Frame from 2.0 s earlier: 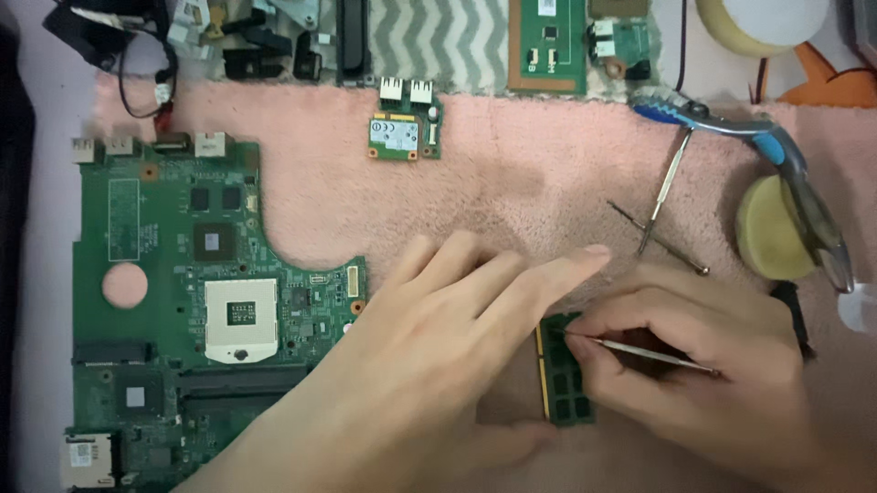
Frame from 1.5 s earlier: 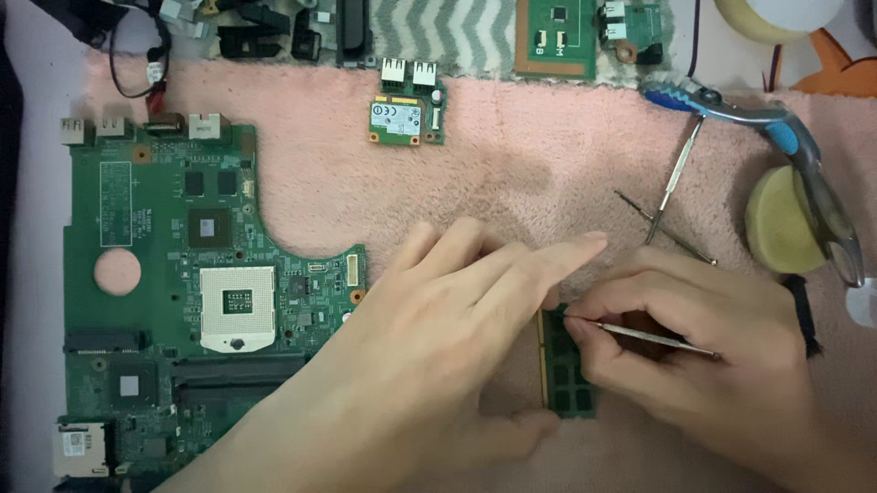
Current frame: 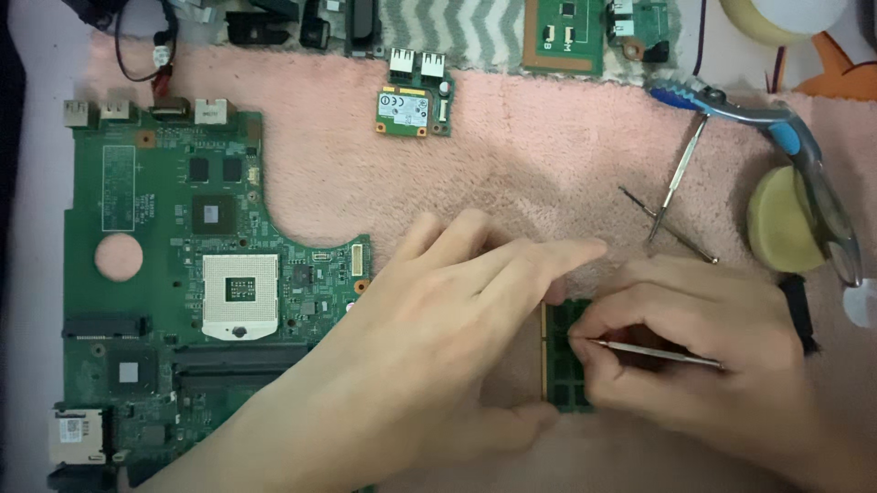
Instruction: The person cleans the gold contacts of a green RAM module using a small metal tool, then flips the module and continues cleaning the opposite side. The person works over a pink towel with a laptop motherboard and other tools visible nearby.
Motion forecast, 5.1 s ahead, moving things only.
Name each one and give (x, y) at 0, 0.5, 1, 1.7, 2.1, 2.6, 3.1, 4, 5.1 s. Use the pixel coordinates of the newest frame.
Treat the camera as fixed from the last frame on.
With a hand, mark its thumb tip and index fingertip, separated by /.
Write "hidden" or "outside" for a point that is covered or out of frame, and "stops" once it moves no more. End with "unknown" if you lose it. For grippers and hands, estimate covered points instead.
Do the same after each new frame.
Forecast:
green RAM module: (566, 356) (566, 355) (564, 356) (566, 355) (565, 356) (567, 358) (571, 358) (566, 332) (566, 329)
small silver precision screwdriver: (650, 352) (651, 357) (647, 379) (642, 402) (646, 423) (653, 427) (717, 351) (675, 356) (665, 350)
left hand: (539, 421)/(594, 253) (546, 420)/(597, 258) (538, 414)/(581, 318) (528, 390)/(584, 319) (542, 372)/(582, 320) (542, 371)/(582, 324) (560, 407)/(519, 321) (550, 359)/(525, 320) (556, 359)/(530, 331)
right hand: (572, 335)/(582, 342) (572, 346)/(578, 342) (564, 362)/(582, 367) (562, 383)/(575, 388) (566, 405)/(573, 404) (570, 407)/(578, 417) (632, 342)/(637, 334) (597, 334)/(595, 334) (586, 336)/(586, 337)

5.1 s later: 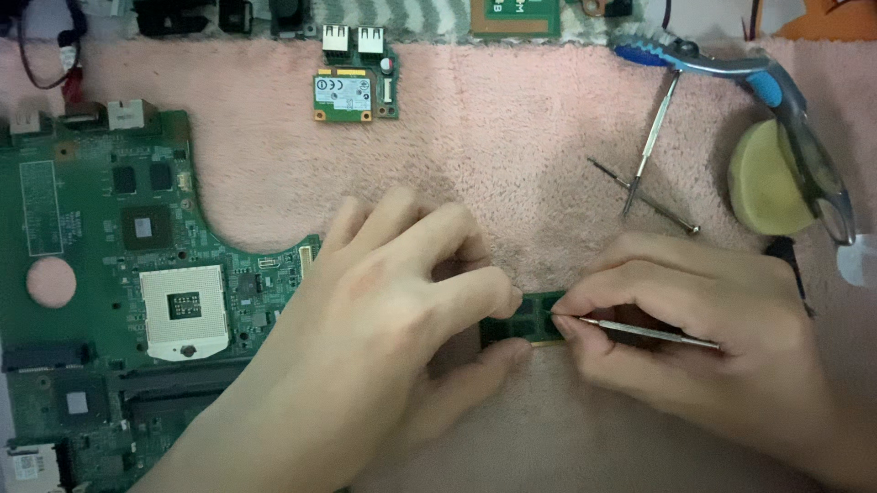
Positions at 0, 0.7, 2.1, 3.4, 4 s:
green RAM module: (534, 318) (536, 319) (542, 323) (523, 335) (515, 338)
small silver precision screwdriver: (640, 331) (649, 343) (727, 317) (671, 359) (619, 352)
left hand: (527, 350)/(496, 323) (527, 347)/(501, 324) (542, 367)/(462, 331) (517, 382)/(486, 315) (506, 368)/(480, 316)
right hand: (558, 322)/(557, 323) (561, 328)/(562, 337) (602, 302)/(607, 301) (562, 324)/(571, 335) (542, 331)/(545, 333)

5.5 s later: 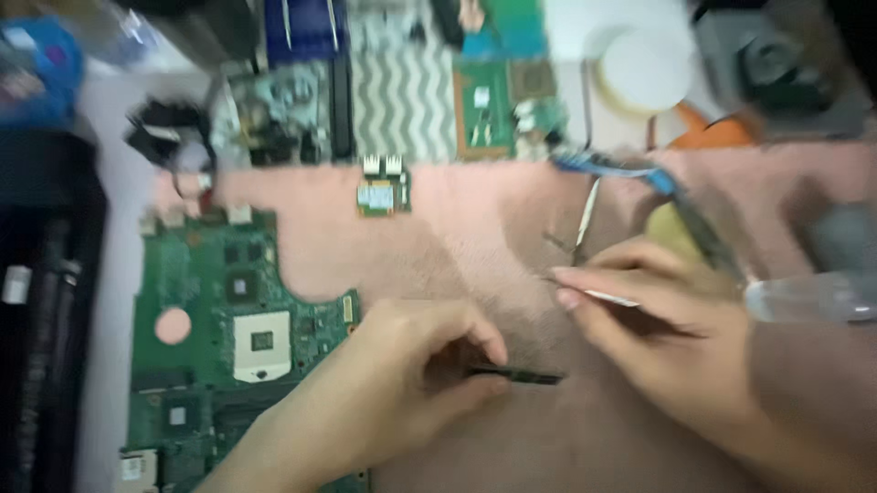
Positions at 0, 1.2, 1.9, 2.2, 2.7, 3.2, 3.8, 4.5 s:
green RAM module: (518, 374) (611, 460) (543, 360) (533, 353) stops
small silver precision screwdriver: (596, 293) outside (570, 315) (554, 292) (471, 350) (440, 374) (391, 328) (409, 366)
silver flathead precision screwdriver: (586, 216) (586, 216) (586, 216) (586, 216) (586, 216) (576, 210) (622, 187) (621, 200)
left hand: (500, 385)/(498, 375) outside outside/(560, 367) (571, 475)/(516, 316) (471, 340)/(501, 349) (473, 349)/(475, 329) (394, 310)/(448, 276) (387, 307)/(466, 330)
right hand: (567, 290)/(555, 275) outside (619, 318)/(611, 297) (579, 291)/(590, 298) (597, 245)/(605, 254) (578, 211)/(580, 174) (621, 174)/(579, 176) (617, 150)/(600, 118)

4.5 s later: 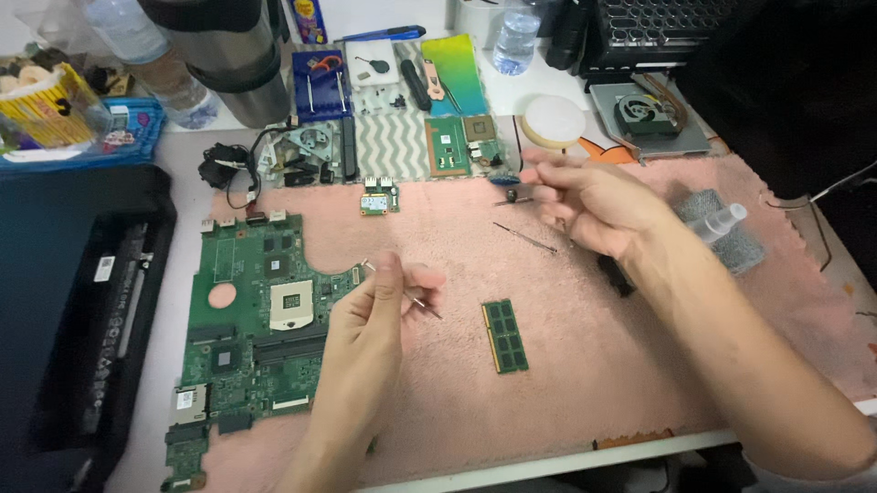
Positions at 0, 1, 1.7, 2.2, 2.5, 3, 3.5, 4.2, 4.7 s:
green RAM module: (504, 336) (504, 336) (497, 317) (489, 303) (493, 309) (499, 321) stops
small silver precision screwdriver: (404, 292) (434, 282) (425, 272) (424, 280) (424, 284) (428, 307) (424, 299) stops
silver flathead precision screwdriver: (548, 208) hidden hidden hidden (506, 294) (549, 270) (527, 284) (524, 312) (523, 319)
left hand: (389, 259)/(442, 282) (431, 282)/(450, 274) (445, 291)/(444, 280) (446, 305)/(446, 301) (450, 308)/(443, 309) (448, 341)/(442, 333) stops
right hand: (539, 173)/(526, 155) (544, 318)/(512, 243) (542, 341)/(483, 274) (561, 303)/(541, 294) (514, 335)/(492, 305) (606, 257)/(563, 293) (518, 324)/(503, 312) (537, 348)/(504, 340) (520, 355)/(499, 338)

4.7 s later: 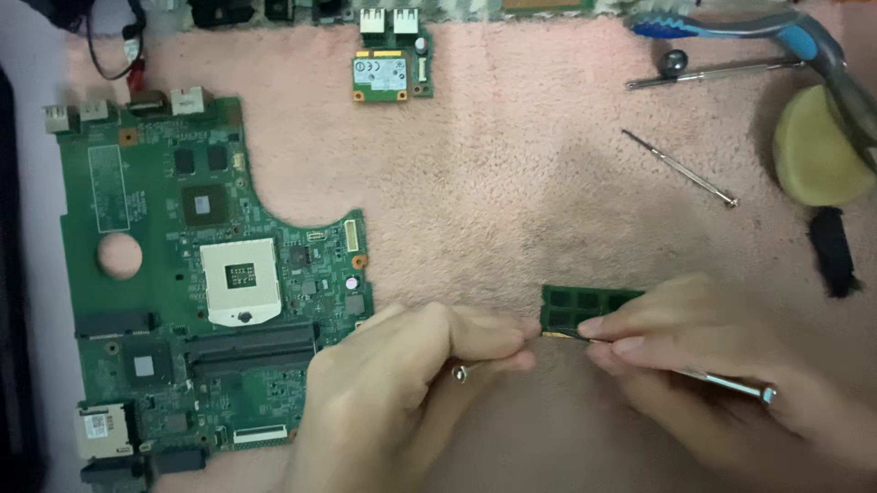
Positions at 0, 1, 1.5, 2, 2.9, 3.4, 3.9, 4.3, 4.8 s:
silver flathead precision screwdriver: (678, 370) (671, 389) (668, 382) (688, 354) (683, 361) (679, 375) (691, 358) (685, 360) (679, 368)
left hand: (519, 358)/(515, 351) (513, 357)/(520, 361) (494, 353)/(525, 368) (516, 358)/(526, 362) (530, 361)/(527, 362) (501, 353)/(539, 372) (529, 362)/(529, 366) (532, 360)/(524, 362) (521, 352)/(538, 365)
right hand: (621, 367)/(596, 348) (620, 375)/(602, 353) (625, 372)/(572, 350) (617, 349)/(596, 344) (608, 349)/(580, 358) (618, 352)/(581, 361) (616, 346)/(592, 353) (618, 348)/(597, 359) (610, 342)/(573, 357)

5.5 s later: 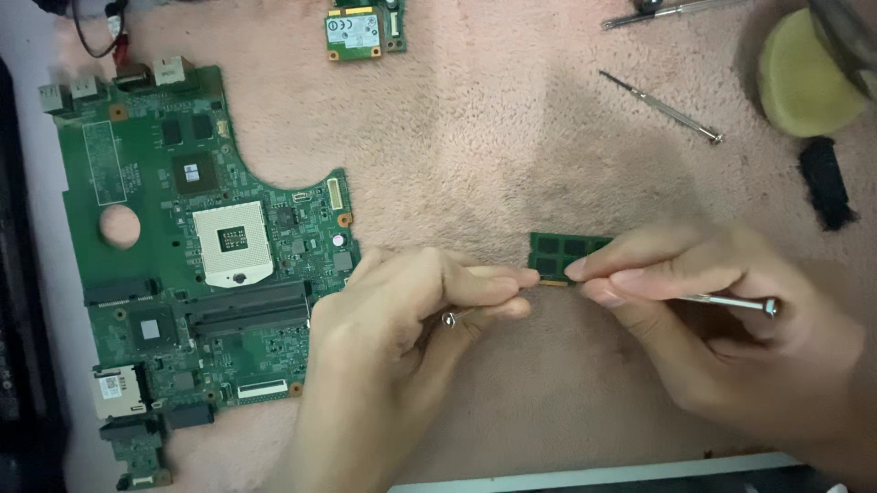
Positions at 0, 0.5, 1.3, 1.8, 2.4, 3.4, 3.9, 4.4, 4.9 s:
silver flathead precision screwdriver: (674, 296) (661, 301) (675, 300) (677, 303) (666, 308) (786, 283) (691, 300) (677, 304) (699, 292)
right hand: (609, 298)/(621, 296) (604, 302)/(608, 300) (612, 298)/(627, 304) (607, 304)/(609, 308) (601, 309)/(615, 304) (698, 273)/(736, 286) (627, 300)/(621, 293) (613, 299)/(586, 292) (621, 296)/(637, 297)

